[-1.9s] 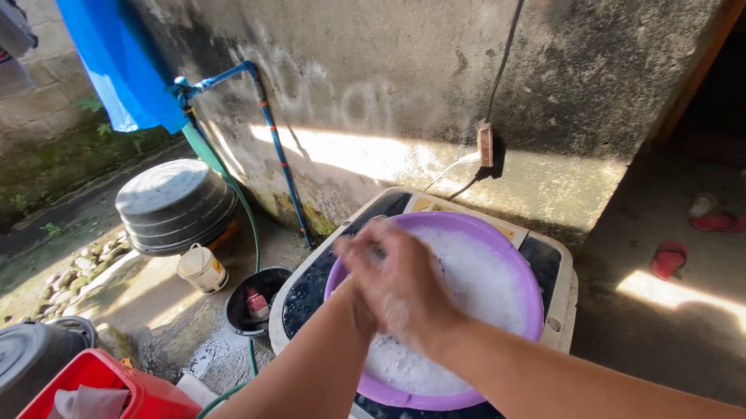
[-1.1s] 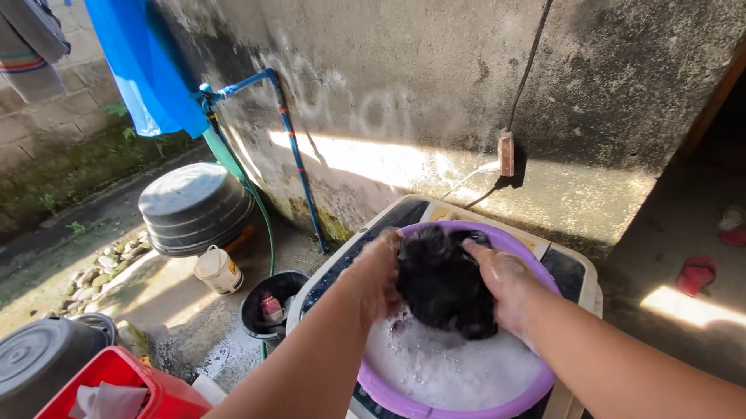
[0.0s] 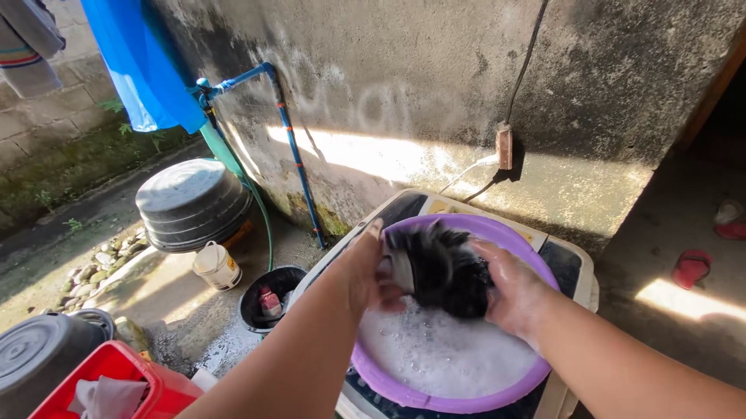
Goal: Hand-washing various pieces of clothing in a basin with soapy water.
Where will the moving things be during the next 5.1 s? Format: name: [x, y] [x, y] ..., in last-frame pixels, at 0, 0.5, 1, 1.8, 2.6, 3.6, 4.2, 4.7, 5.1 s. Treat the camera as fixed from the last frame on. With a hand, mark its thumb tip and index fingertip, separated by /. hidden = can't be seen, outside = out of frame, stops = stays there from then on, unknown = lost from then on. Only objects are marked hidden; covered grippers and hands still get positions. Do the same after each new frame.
black garment: [438, 270] [444, 298] [431, 285] [439, 256] [437, 311] [453, 223] [404, 262] [452, 312] [423, 317]
left hand: [395, 214]/[426, 233] [436, 249]/[441, 264] [403, 235]/[416, 261] [402, 196]/[411, 214] [432, 229]/[439, 244] [434, 171]/[454, 172] [391, 248]/[417, 255] [419, 289]/[419, 292] [416, 276]/[427, 298]
right hand: [473, 236]/[460, 248] [435, 226]/[440, 244] [458, 233]/[457, 244] [465, 261]/[451, 268] [439, 234]/[443, 246] [480, 231]/[450, 259] [374, 267]/[391, 260] [462, 277]/[479, 275] [427, 278]/[431, 275]

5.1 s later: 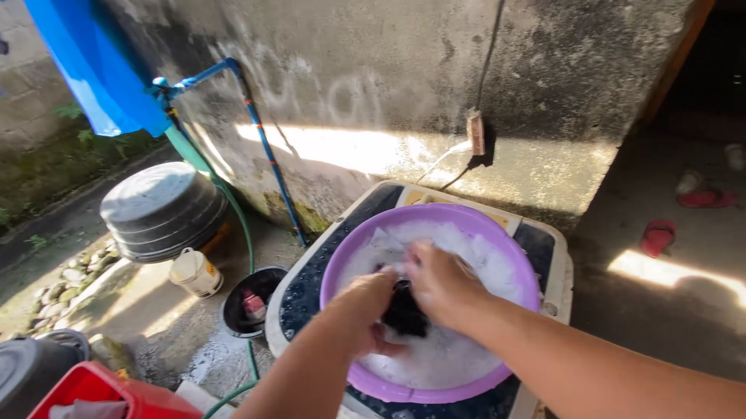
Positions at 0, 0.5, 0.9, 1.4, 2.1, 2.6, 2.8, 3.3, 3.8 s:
black garment: [403, 310] [400, 286] [395, 290] [399, 207] [411, 227] [439, 242] [444, 246] [165, 271] outside
left hand: [394, 269]/[408, 289] [381, 246]/[400, 241] [405, 311]/[390, 309] [365, 218]/[368, 202] [381, 203]/[384, 215] [425, 210]/[424, 223] [453, 202]/[447, 217] [148, 277]/[128, 276] [163, 274]/[166, 284]
right hand: [406, 270]/[409, 267] [422, 228]/[440, 224] [426, 302]/[431, 283] [463, 196]/[458, 184] [416, 237]/[404, 210] [418, 285]/[433, 230] [413, 280]/[422, 275] [359, 298]/[361, 301] [391, 303]/[393, 273]

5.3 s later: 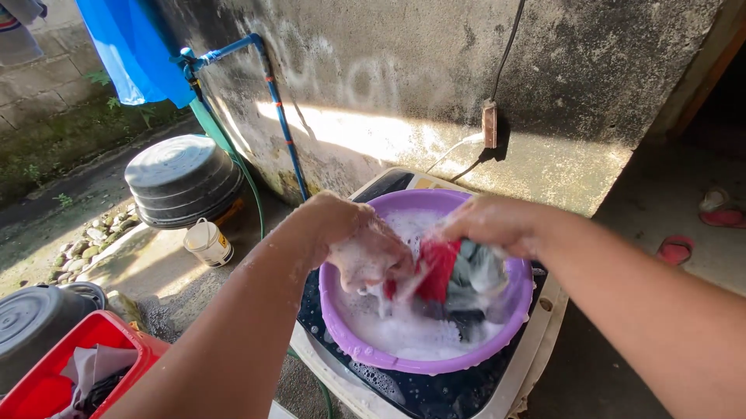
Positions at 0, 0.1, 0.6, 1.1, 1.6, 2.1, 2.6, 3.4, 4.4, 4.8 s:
gray-green underwear with black trim: [476, 277] [467, 264] [423, 267] [370, 252] [424, 284] [424, 217] [431, 168] [417, 246] [412, 256] [410, 260]
bright red garment: [427, 270] [418, 252] [369, 259] [346, 239] [339, 261] stops
left hand: [362, 273]/[368, 261] [380, 226]/[381, 223] [361, 232]/[346, 221] [412, 214]/[429, 234] [408, 294]/[414, 278] [418, 218]/[412, 219] [309, 196]/[302, 189] [422, 214]/[422, 228] [388, 222]/[433, 245] [394, 200]/[414, 216]
right hand: [439, 243]/[436, 244] [429, 216]/[418, 221] [420, 232]/[415, 210] [336, 200]/[340, 207] [430, 303]/[437, 285] [423, 145]/[414, 157] [471, 57]/[466, 73] [452, 253]/[452, 259] [375, 234]/[393, 223] [441, 240]/[442, 227]

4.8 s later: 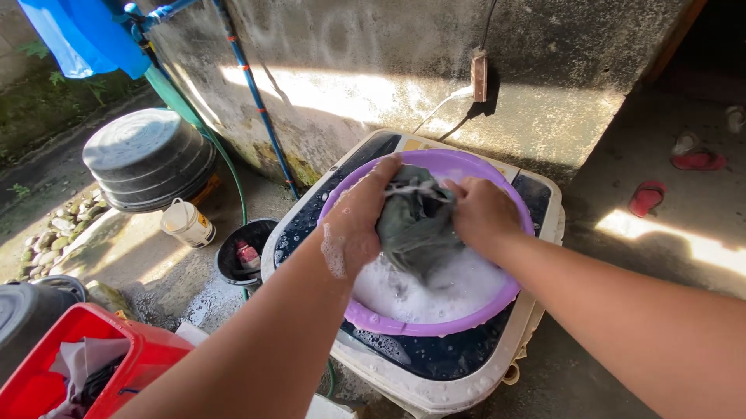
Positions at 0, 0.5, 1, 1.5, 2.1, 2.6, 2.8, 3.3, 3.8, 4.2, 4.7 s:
gray-green underwear with black trim: [415, 221] [413, 240] [325, 193] [415, 248] [325, 151] [420, 219] [418, 222] [421, 168] [397, 204] [411, 221] [397, 256]
left hand: [396, 158]/[416, 175] [417, 197]/[408, 214] [393, 160]/[431, 192] [413, 230]/[409, 227] [403, 144]/[413, 169] [389, 165]/[383, 178] [422, 253]/[402, 243] [397, 45]/[398, 64] [414, 165]/[426, 179] [410, 238]/[410, 226] [386, 172]/[417, 199]
right hand: [446, 197]/[445, 184] [438, 237]/[439, 235] [302, 182]/[330, 207] [425, 243]/[433, 223] [302, 156]/[337, 172] [465, 151]/[490, 182] [424, 250]/[445, 243] [446, 223]/[451, 229] [383, 171]/[381, 170] [436, 236]/[421, 216] [335, 127]/[355, 130]

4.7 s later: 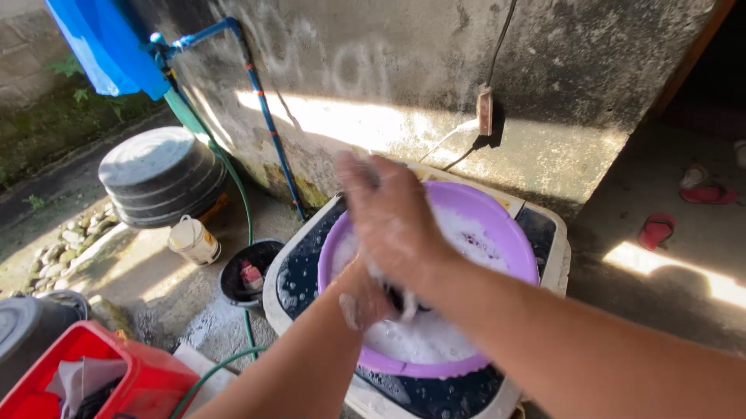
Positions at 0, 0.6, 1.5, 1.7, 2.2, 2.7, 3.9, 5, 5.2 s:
gray-green underwear with black trim: [399, 291] [417, 268] [420, 170] [420, 180] [418, 197] [420, 179] [64, 358] [107, 369] [107, 369]
bright red garment: [356, 267] [356, 267] [356, 267] [356, 267] [356, 267] [356, 267] [356, 267] [356, 267] [376, 254]
maroon garment: [441, 247] [441, 247] [441, 247] [441, 247] [441, 247] [441, 247] [441, 247] [441, 247] [456, 249]
left hand: [391, 207]/[421, 234] [422, 252]/[418, 251] [406, 151]/[404, 135] [405, 178]/[422, 173] [397, 169]/[411, 173] [421, 165]/[419, 178] outside/[14, 368] [437, 290]/[387, 239] [422, 276]/[405, 247]
right hand: [342, 168]/[362, 168] [428, 265]/[429, 249] [452, 213]/[445, 170] [430, 202]/[417, 187] [423, 224]/[436, 179] [400, 236]/[408, 225] outside/[2, 330] [442, 268]/[448, 242] [456, 270]/[453, 246]

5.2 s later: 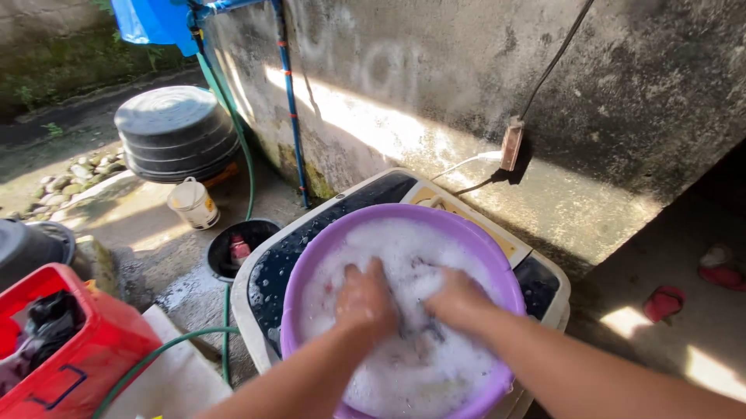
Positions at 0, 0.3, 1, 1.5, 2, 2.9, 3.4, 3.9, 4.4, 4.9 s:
bright red garment: [337, 278] [362, 263] hidden hidden hidden hidden hidden hidden [338, 277] hidden
maroon garment: [430, 288] [452, 302] [370, 277] [379, 291] [378, 267] [379, 230] [357, 242] [389, 267] [415, 225] [391, 265]
white garment: hidden [425, 342] hidden hidden [453, 297] [415, 287] [359, 308] [359, 308] [359, 308] hidden
left hand: [387, 307]/[377, 270] [365, 251]/[360, 247] [335, 228]/[349, 243] [396, 348]/[358, 295] [393, 214]/[350, 199] [391, 236]/[354, 234] [393, 182]/[373, 171] [368, 312]/[360, 295] [425, 179]/[429, 172] [397, 219]/[373, 213]
right hand: [427, 307]/[431, 279] [433, 281]/[428, 277] [403, 219]/[383, 237] [407, 313]/[426, 270] [436, 200]/[416, 189] [417, 270]/[423, 282] [417, 253]/[422, 231] [384, 295]/[394, 271] [438, 227]/[415, 235] [454, 205]/[401, 221]

